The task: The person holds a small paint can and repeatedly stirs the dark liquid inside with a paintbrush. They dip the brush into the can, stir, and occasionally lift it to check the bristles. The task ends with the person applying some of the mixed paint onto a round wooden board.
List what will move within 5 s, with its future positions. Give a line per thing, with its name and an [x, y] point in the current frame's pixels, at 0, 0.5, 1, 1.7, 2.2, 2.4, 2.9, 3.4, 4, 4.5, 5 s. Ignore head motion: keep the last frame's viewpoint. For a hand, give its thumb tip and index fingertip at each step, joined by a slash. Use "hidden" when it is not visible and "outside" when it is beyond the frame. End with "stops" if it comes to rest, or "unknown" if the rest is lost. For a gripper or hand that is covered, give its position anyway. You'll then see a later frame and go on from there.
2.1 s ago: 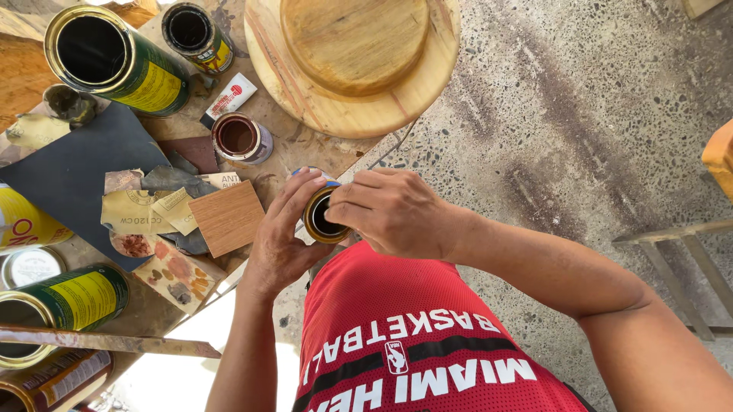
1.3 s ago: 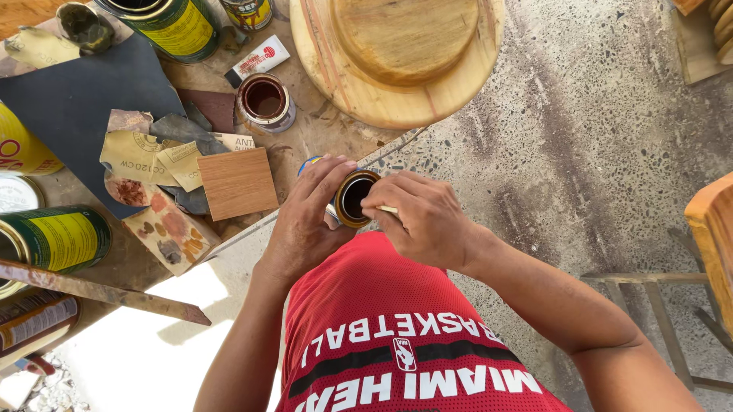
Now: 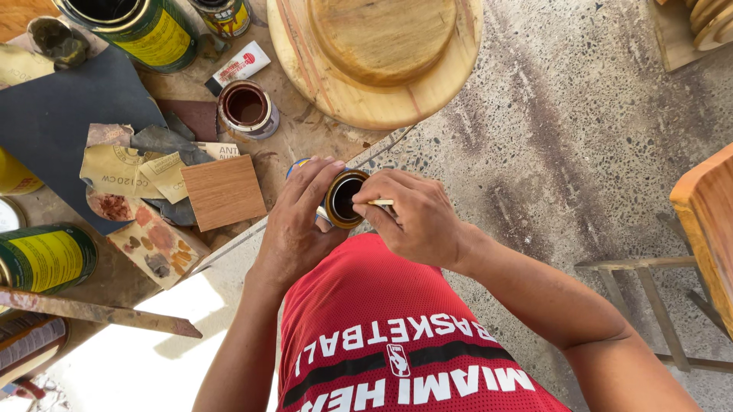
small yellow and blue paint can: [342, 197] [342, 197] [340, 197] [343, 193] [337, 190] [335, 188] [355, 199] [413, 195] [470, 204] [487, 205] [490, 208]
thin paintbrush: [372, 203] [370, 201] [371, 197] [387, 186] [447, 179] [452, 180] [388, 200] [451, 198] [509, 207] [524, 207] [530, 203]
left hand: [351, 223]/[339, 164] [351, 223]/[339, 162] [349, 220]/[338, 163] [351, 216]/[332, 160] [351, 212]/[324, 156] [348, 212]/[322, 153] [357, 224]/[345, 167] [421, 214]/[408, 163] [474, 222]/[469, 175] [487, 223]/[487, 176] [490, 223]/[491, 180]
right hand: [361, 204]/[363, 193] [360, 204]/[362, 194] [361, 204]/[363, 194] [383, 195]/[382, 185] [483, 174]/[491, 168] [479, 183]/[487, 174] [386, 206]/[388, 196] [441, 202]/[442, 191] [497, 212]/[503, 201] [514, 214]/[519, 204] [516, 210]/[522, 201]

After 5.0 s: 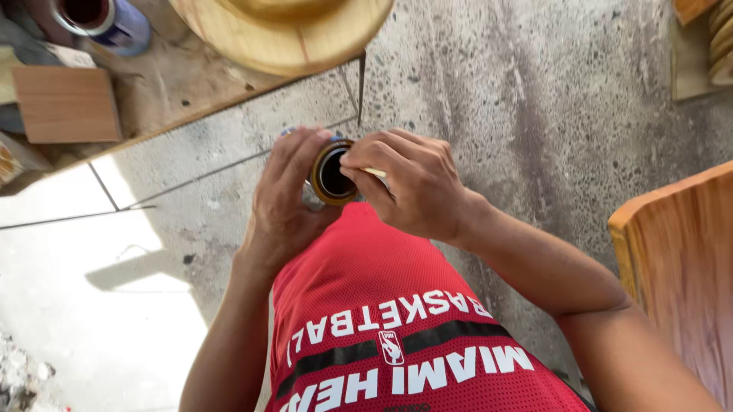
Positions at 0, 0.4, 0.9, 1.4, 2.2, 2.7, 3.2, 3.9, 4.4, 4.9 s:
small yellow and blue paint can: [332, 171] [333, 172] [335, 163] [336, 160] [331, 161] [329, 160] [320, 159] [274, 141] [249, 130] [233, 137]
thin paintbrush: [364, 169] [363, 173] [368, 158] [361, 161] [366, 153] [359, 158] [349, 161] [304, 136] [278, 113] [257, 130]
left hand: [341, 191]/[324, 135] [346, 191]/[325, 134] [348, 185]/[327, 124] [343, 184]/[327, 121] [340, 186]/[323, 120] [339, 186]/[320, 120] [334, 184]/[310, 120] [288, 175]/[253, 100] [268, 166]/[223, 84] [253, 172]/[208, 93]
right hand: [349, 175]/[351, 165] [347, 180]/[353, 168] [349, 163]/[351, 152] [347, 163]/[349, 149] [347, 163]/[348, 149] [344, 161]/[346, 146] [337, 167]/[336, 152] [288, 147]/[286, 131] [258, 123]/[257, 109] [239, 135]/[238, 120]

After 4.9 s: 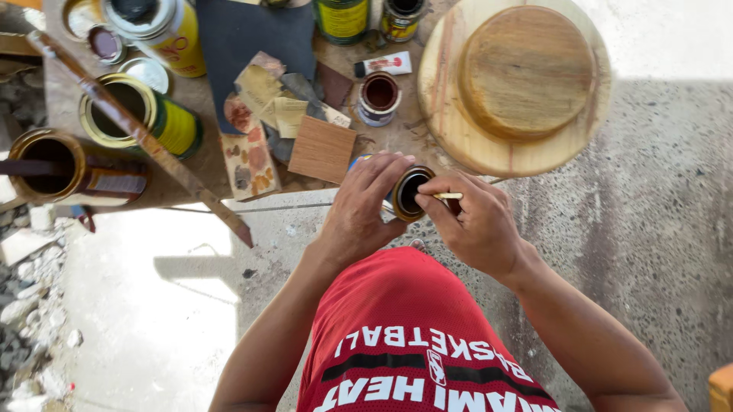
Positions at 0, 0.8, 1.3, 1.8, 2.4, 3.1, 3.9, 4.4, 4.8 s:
small yellow and blue paint can: [407, 192] [395, 201] [406, 211] [411, 213] [407, 210] [406, 207] [403, 196] [402, 200] [364, 218]
thin paintbrush: [438, 196] [425, 210] [440, 211] [442, 216] [438, 213] [435, 213] [510, 209] [491, 216] [474, 218]
left hand: [403, 221]/[411, 160] [396, 226]/[399, 167] [408, 235]/[411, 176] [409, 238]/[418, 181] [408, 232]/[415, 177] [404, 230]/[413, 173] [408, 226]/[399, 159] [407, 228]/[395, 165] [382, 243]/[354, 187]
right hand: [422, 195]/[426, 185] [409, 212]/[415, 199] [421, 218]/[426, 208] [428, 217]/[434, 207] [423, 213]/[429, 203] [423, 212]/[426, 202] [554, 213]/[557, 208] [527, 228]/[533, 219] [510, 223]/[518, 216]

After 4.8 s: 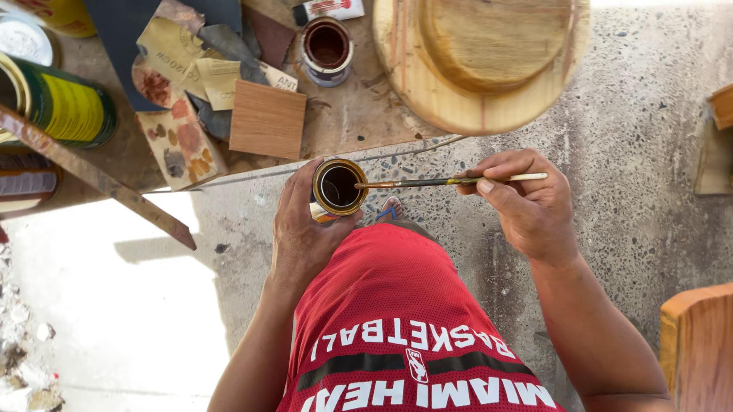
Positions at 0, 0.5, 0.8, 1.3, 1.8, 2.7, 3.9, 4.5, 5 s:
small yellow and blue paint can: [337, 190] [300, 209] [282, 232] [278, 233] [276, 236] [289, 227] [354, 198] [356, 188] [339, 244]
thin paintbrush: [451, 181] [419, 173] [406, 156] [390, 128] [336, 102] [411, 117] [382, 180] [388, 181] [372, 243]
left hand: [358, 214]/[321, 158] [324, 229]/[274, 184] [311, 247]/[259, 208] [306, 248]/[255, 208] [303, 251]/[253, 211] [306, 245]/[262, 204] [387, 201]/[332, 186] [384, 200]/[332, 170] [359, 256]/[310, 226]
right hand: [489, 184]/[497, 176] [464, 161]/[463, 156] [439, 148]/[443, 145] [431, 130]/[436, 125] [355, 118]/[364, 107] [460, 129]/[475, 112] [392, 187]/[378, 180] [388, 189]/[377, 184] [363, 249]/[357, 242]

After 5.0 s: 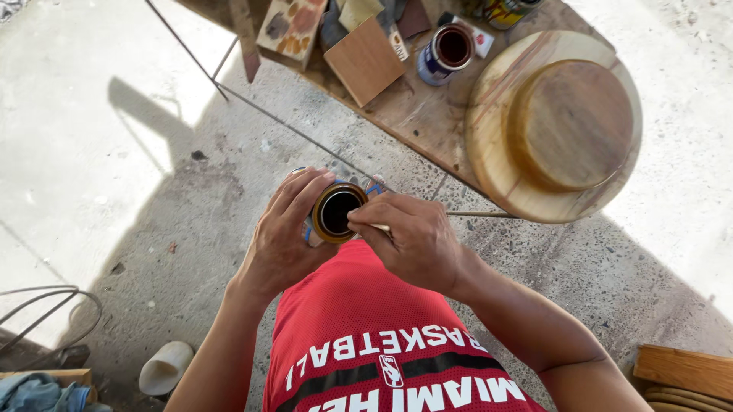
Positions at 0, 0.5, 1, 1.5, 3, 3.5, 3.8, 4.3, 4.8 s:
small yellow and blue paint can: [334, 212] [303, 230] [295, 240] [295, 248] [455, 256] [471, 259] [483, 259] [493, 258] [495, 199]
thin paintbrush: [368, 225] [330, 237] [318, 247] [310, 258] [497, 276] [509, 277] [520, 268] [537, 265] [591, 204]
left hand: [339, 236]/[328, 177] [314, 254]/[299, 197] [306, 263]/[291, 206] [309, 272]/[292, 212] [451, 276]/[462, 226] [461, 283]/[484, 235] [471, 280]/[497, 234] [485, 275]/[503, 226] [497, 229]/[499, 161]
right hand: [355, 225]/[358, 214] [319, 241]/[317, 232] [305, 254]/[301, 244] [306, 267]/[299, 259] [488, 284]/[493, 278] [496, 281]/[502, 271] [505, 271]/[515, 263] [520, 266]/[528, 254] [641, 205]/[636, 201]

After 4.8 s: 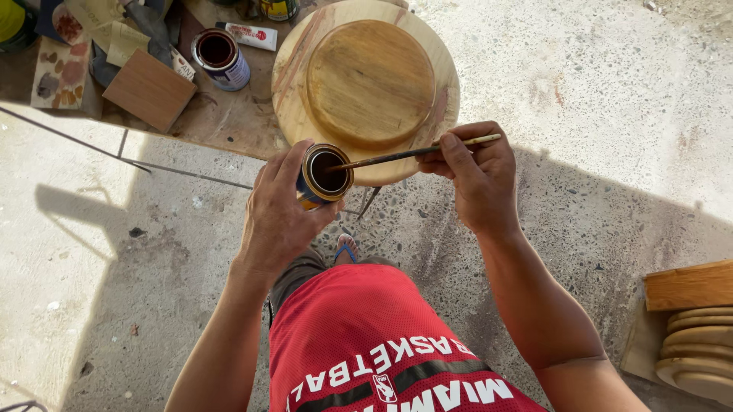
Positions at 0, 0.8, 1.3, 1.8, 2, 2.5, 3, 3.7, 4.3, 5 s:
small yellow and blue paint can: [322, 177] [234, 124] [244, 151] [250, 124] [266, 103] [343, 74] [359, 38] [223, 111] [235, 103] [240, 87]
thin paintbrush: [415, 152] [415, 113] [421, 117] [420, 118] [414, 97] [380, 68] [487, 60] [400, 66] [442, 125] [425, 88]
left hand: [341, 206]/[305, 141] [264, 162]/[208, 110] [274, 182]/[209, 144] [280, 166]/[215, 118] [291, 147]/[235, 92] [341, 127]/[334, 43] [370, 85]/[344, 1] [248, 139]/[183, 104] [268, 129]/[205, 99] [240, 153]/[166, 139]
right hand: [454, 136]/[454, 134] [436, 107]/[442, 103] [443, 104]/[448, 98] [442, 105]/[446, 100] [439, 91]/[442, 88] [364, 75]/[372, 62] [532, 48]/[530, 51] [424, 52]/[425, 54] [475, 111]/[478, 111] [448, 69]/[450, 65]

